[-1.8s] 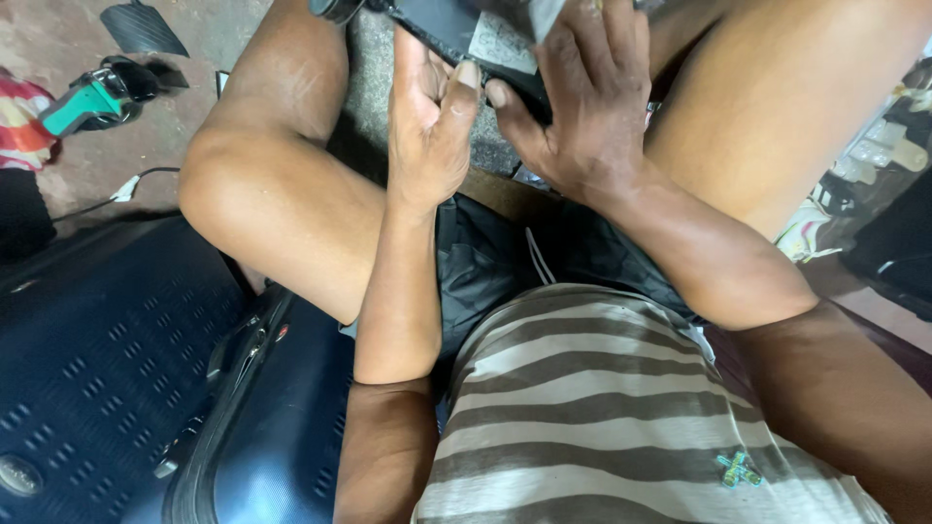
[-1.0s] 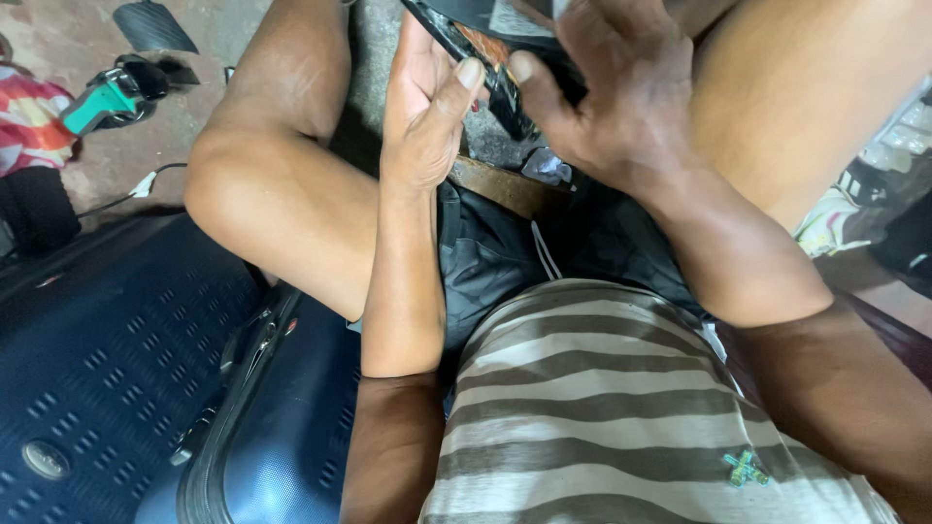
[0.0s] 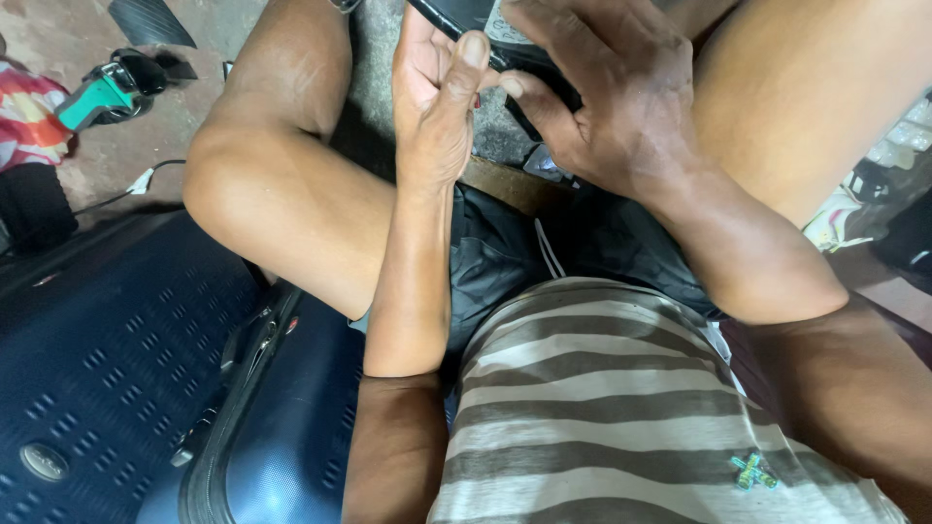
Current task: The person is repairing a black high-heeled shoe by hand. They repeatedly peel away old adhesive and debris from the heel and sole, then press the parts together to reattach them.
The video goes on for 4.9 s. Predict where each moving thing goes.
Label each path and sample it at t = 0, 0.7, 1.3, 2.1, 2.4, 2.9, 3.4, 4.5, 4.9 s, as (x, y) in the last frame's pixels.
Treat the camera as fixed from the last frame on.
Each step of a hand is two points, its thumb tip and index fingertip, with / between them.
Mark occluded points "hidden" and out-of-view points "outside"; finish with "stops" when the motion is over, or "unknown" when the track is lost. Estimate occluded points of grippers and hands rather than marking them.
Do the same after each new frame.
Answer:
black high-heeled shoe: (488, 22) (480, 40) (458, 67) (447, 57) (452, 62) (475, 39) (466, 67) (459, 53) (451, 55)
left hand: (473, 45)/outside (478, 88)/outside (436, 114)/(438, 32) (468, 93)/(425, 17) (458, 53)/(437, 17) (413, 46)/(433, 4) (414, 97)/(423, 17) (470, 81)/(420, 2) (471, 110)/(432, 7)
right hand: (532, 84)/(525, 14) (501, 126)/(524, 24) (517, 172)/(520, 38) (495, 167)/(535, 36) (492, 159)/(517, 34) (531, 95)/(502, 24) (539, 118)/(507, 44) (516, 111)/(507, 33) (491, 155)/(501, 63)

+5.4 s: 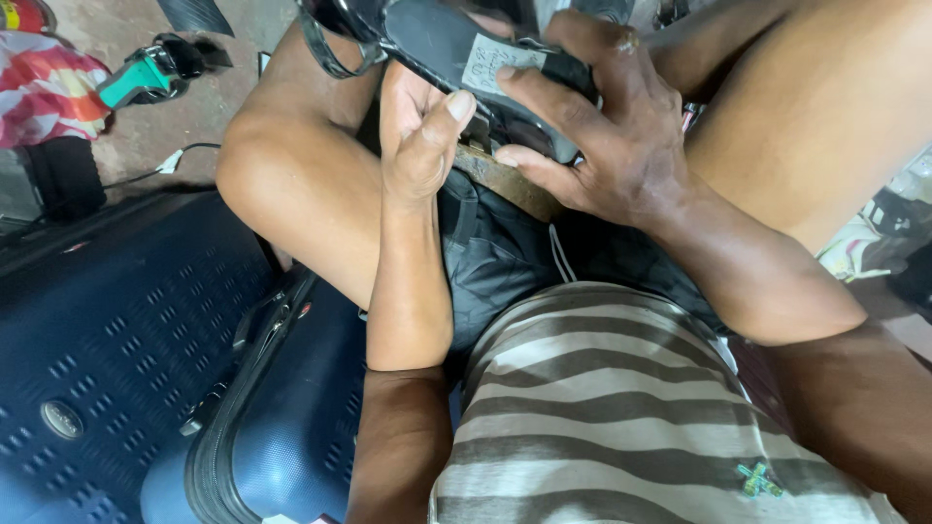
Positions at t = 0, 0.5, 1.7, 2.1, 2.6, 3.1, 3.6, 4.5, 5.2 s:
black high-heeled shoe: (469, 61) (466, 71) (512, 75) (572, 150) (621, 161) (637, 181) (681, 206) (675, 243) (716, 366)
left hand: (458, 106)/(465, 36) (410, 85)/(449, 36) (554, 218)/(578, 87) (594, 210)/(601, 90) (643, 222)/(618, 114) (666, 211)/(632, 136) (683, 264)/(643, 157) (746, 281)/(766, 178) (727, 448)/(564, 213)
right hand: (509, 160)/(518, 83) (504, 173)/(508, 90) (601, 28)/(551, 45) (680, 48)/(543, 32) (726, 213)/(620, 54) (780, 238)/(630, 71) (816, 260)/(646, 89) (825, 294)/(772, 98) (770, 474)/(881, 425)

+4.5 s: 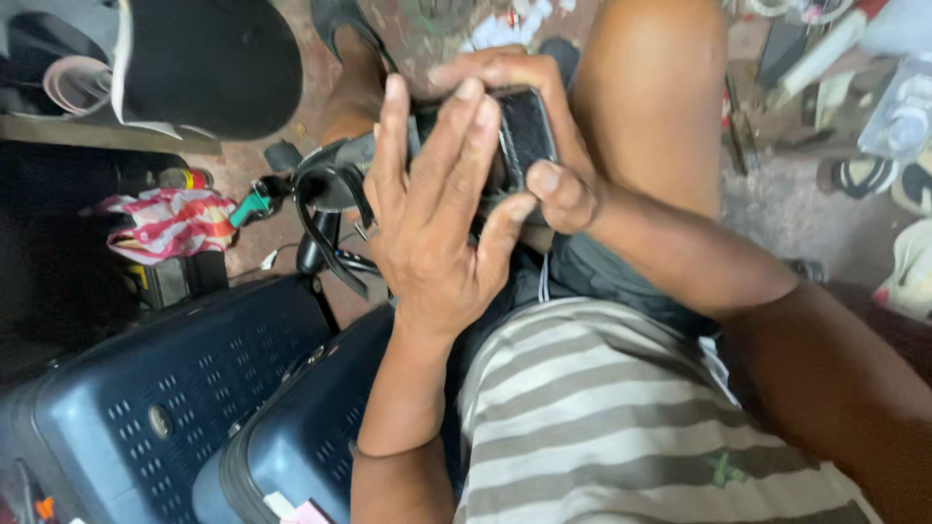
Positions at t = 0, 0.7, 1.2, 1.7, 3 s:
black high-heeled shoe: (437, 153) (439, 203) (347, 252) (361, 247) (379, 256)
left hand: (526, 185)/(478, 106) (496, 281)/(401, 161) (488, 251)/(362, 202) (392, 303)/(358, 174) (425, 243)/(399, 206)
right hand: (534, 165)/(481, 68) (557, 316)/(516, 209) (496, 269)/(504, 154) (518, 226)/(504, 144) (494, 214)/(445, 184)

